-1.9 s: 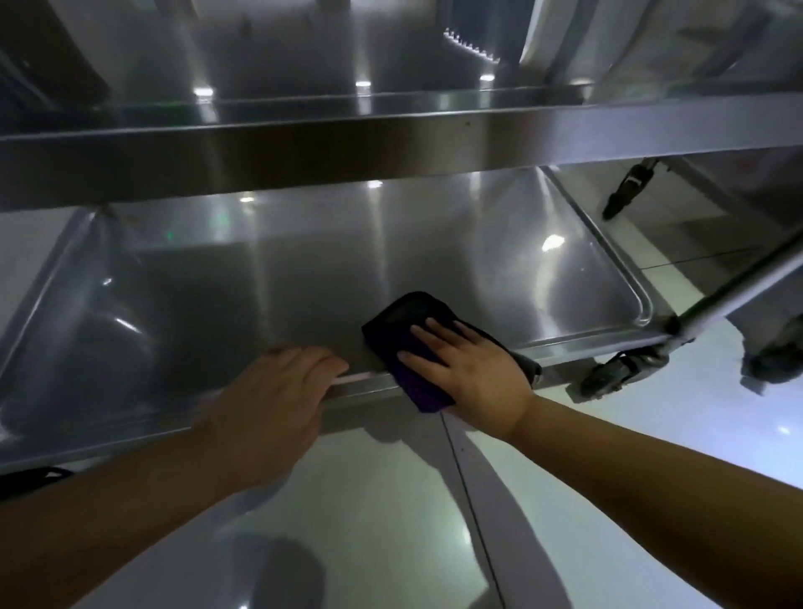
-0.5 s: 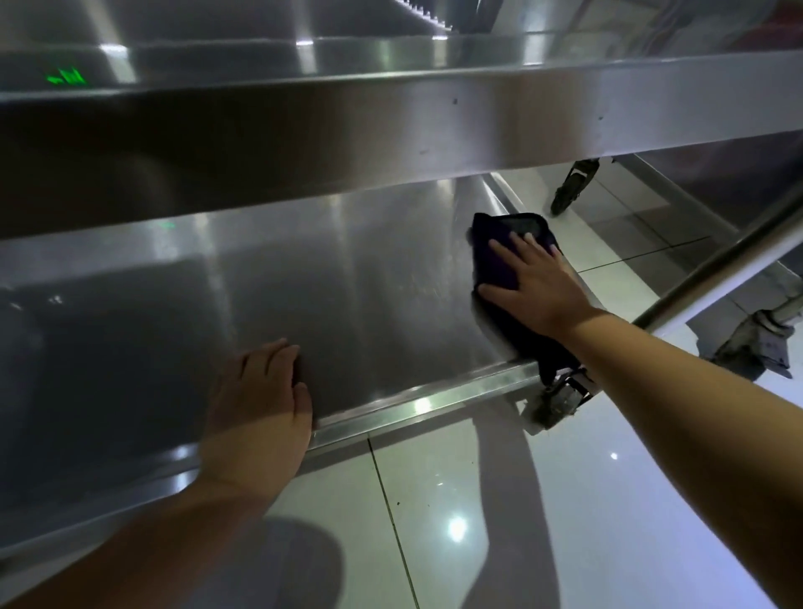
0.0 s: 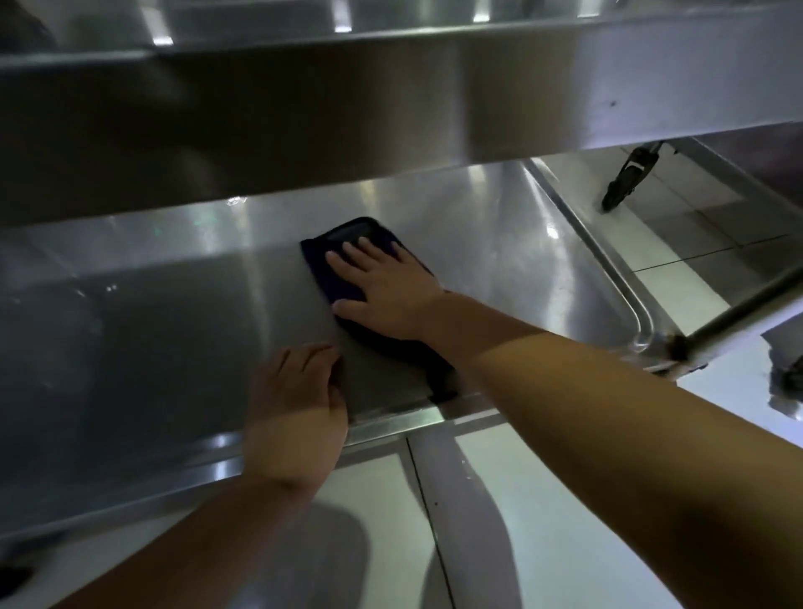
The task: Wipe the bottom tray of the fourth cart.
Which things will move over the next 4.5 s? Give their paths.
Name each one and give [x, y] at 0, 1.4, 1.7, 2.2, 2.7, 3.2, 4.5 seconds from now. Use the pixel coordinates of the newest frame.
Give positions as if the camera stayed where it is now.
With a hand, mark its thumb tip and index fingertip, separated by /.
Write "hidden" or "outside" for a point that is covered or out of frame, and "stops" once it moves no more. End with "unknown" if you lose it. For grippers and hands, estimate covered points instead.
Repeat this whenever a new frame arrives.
purple cleaning cloth: [374, 295] [471, 249] [568, 259] [594, 386] [278, 448] outside hidden
left hand: [327, 382]/[329, 361] [348, 383]/[332, 353] [366, 387]/[335, 357] [338, 376]/[333, 362] outside outside unknown
right hand: [335, 300]/[330, 249] [431, 241]/[443, 198] [527, 238]/[545, 201] [542, 400]/[577, 349] [287, 558]/[255, 433] outside unknown

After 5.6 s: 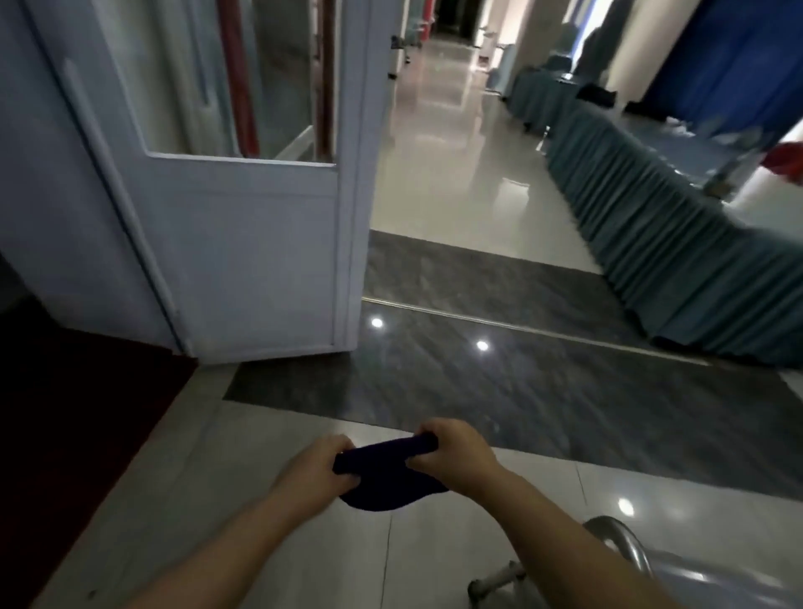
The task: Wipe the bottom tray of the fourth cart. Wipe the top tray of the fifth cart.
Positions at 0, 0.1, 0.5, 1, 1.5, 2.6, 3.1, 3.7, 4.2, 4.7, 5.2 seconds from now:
purple cleaning cloth: [389, 473] [408, 443] [496, 352] [594, 314] [701, 370] [754, 523] outside outside outside outside outside
left hand: [354, 479]/[354, 472] [378, 438]/[375, 434] [478, 331]/[477, 331] [591, 292]/[589, 294] [714, 354]/[713, 361] [793, 537]/[784, 543] outside outside outside stops
right hand: [407, 459]/[413, 449] [429, 430]/[435, 422] [517, 364]/[524, 354] [615, 332]/[617, 324] [709, 389]/[717, 382] [733, 514]/[736, 520] outside outside outside outside outside

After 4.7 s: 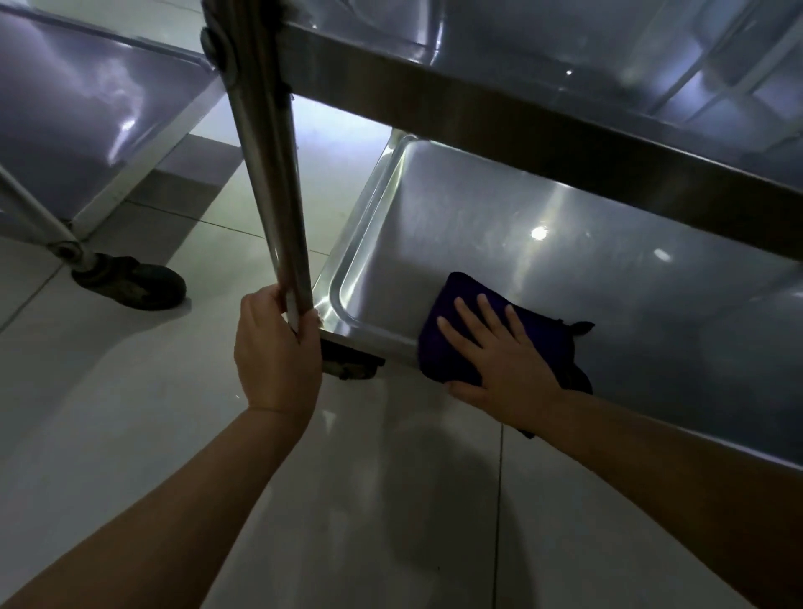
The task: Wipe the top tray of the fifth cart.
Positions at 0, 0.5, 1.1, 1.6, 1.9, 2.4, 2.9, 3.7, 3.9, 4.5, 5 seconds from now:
purple cleaning cloth: [502, 348] [442, 289] [451, 288] [486, 264] [579, 306] [467, 328] [676, 409] [440, 340] [517, 369] [778, 475] [615, 408]
left hand: [308, 308]/[289, 293] [315, 305]/[292, 291] [373, 366]/[376, 357] [372, 356]/[375, 354] [381, 367]/[383, 354] [370, 371]/[383, 357] [383, 358]/[387, 354] [336, 366]/[344, 339] [393, 370]/[403, 343] [477, 423]/[512, 412] [493, 422]/[524, 393]
right hand: [443, 385]/[440, 320] [398, 295]/[394, 249] [402, 278]/[413, 238] [443, 254]/[448, 219] [534, 284]/[549, 253] [432, 324]/[426, 283] [643, 402]/[633, 352] [396, 375]/[380, 318] [492, 417]/[463, 359] [732, 507]/[730, 448] [568, 448]/[569, 398]

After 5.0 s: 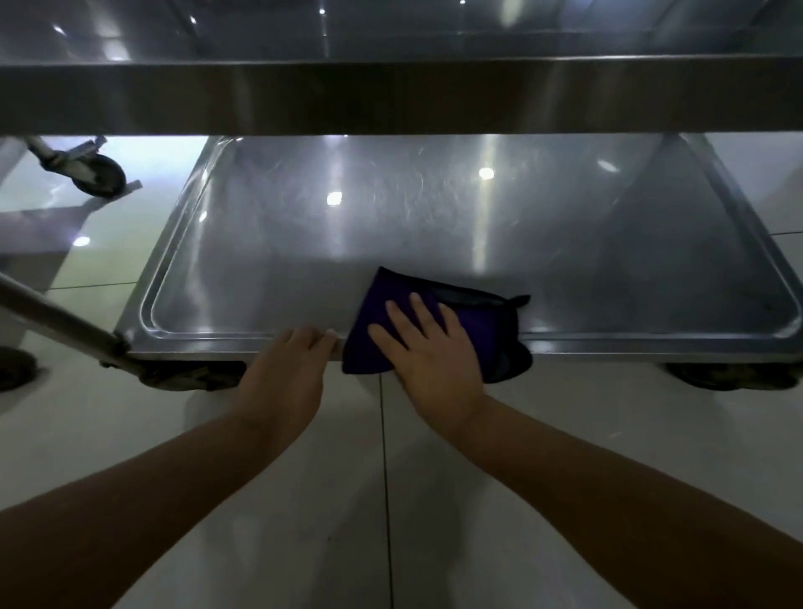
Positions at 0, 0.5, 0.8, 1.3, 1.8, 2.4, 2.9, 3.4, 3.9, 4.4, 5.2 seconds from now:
purple cleaning cloth: [435, 326] [548, 327] [675, 332] [444, 321] [570, 272] [448, 264] [369, 247] [677, 266] [487, 298] [616, 313] [595, 252]
left hand: [299, 382]/[323, 344] [311, 366]/[323, 345] [320, 353]/[323, 344] [324, 360]/[325, 342] [325, 348]/[321, 340] [320, 346]/[317, 336] [319, 347]/[319, 341] [324, 349]/[320, 342] [319, 365]/[319, 350] [535, 351]/[497, 289] [569, 347]/[523, 265]
right hand: [404, 380]/[385, 333] [505, 362]/[498, 323] [619, 353]/[624, 327] [391, 344]/[381, 301] [524, 262]/[520, 230] [398, 253]/[399, 218] [317, 250]/[319, 212] [621, 246]/[645, 213] [434, 298]/[448, 251] [586, 315]/[568, 272] [556, 251]/[560, 213]

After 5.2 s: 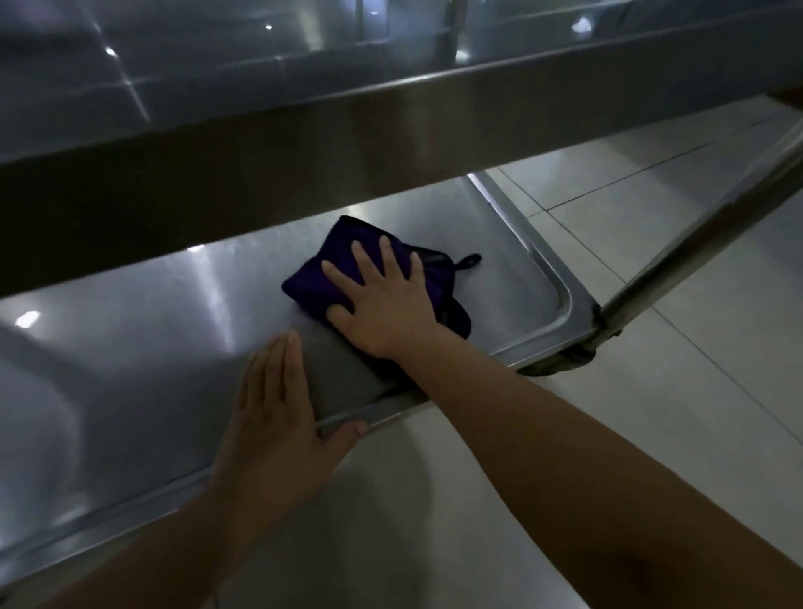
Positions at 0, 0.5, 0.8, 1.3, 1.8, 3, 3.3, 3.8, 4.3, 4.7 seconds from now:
purple cleaning cloth: [376, 289] [473, 227] [520, 268] [466, 372] [554, 330] [434, 313] [454, 221] [330, 375] [359, 267] [284, 308]
left hand: [360, 421]/[287, 338] [361, 438]/[293, 339] [373, 438]/[289, 325] [362, 452]/[305, 346] [356, 458]/[307, 354] [353, 448]/[285, 337] [351, 444]/[288, 336] [344, 448]/[273, 341] [173, 522]/[102, 433] [167, 508]/[80, 427]
right hand: [331, 304]/[328, 257] [427, 215]/[437, 193] [484, 268]/[489, 226] [429, 390]/[438, 357] [541, 332]/[538, 311] [401, 334]/[377, 287] [412, 215]/[413, 183] [274, 403]/[248, 357] [315, 270]/[305, 234] [229, 316]/[218, 271]

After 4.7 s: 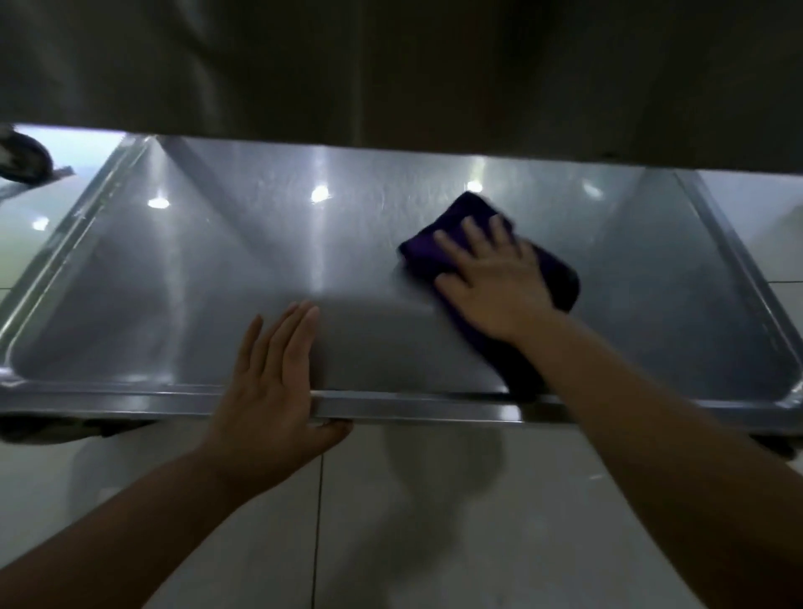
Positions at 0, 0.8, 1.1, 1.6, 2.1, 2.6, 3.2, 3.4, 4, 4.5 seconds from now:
purple cleaning cloth: [489, 283] [396, 251] [191, 345] [251, 212] [69, 374] [246, 396] [557, 400] [650, 404] [763, 404] [526, 383]
left hand: [355, 417]/[310, 315] [122, 409]/[133, 381] [128, 420]/[109, 396] [31, 428]/[44, 386] outside [46, 482]/[36, 424] [411, 450]/[424, 395] [456, 455]/[455, 408] [442, 454]/[459, 408] [264, 453]/[297, 418]
right hand: [441, 270]/[442, 225] [341, 229]/[352, 191] [123, 358]/[104, 308] [196, 193]/[206, 165] outside [240, 440]/[151, 381] [549, 446]/[515, 383] [620, 447]/[612, 381] [698, 442]/[727, 372] [476, 431]/[483, 356]

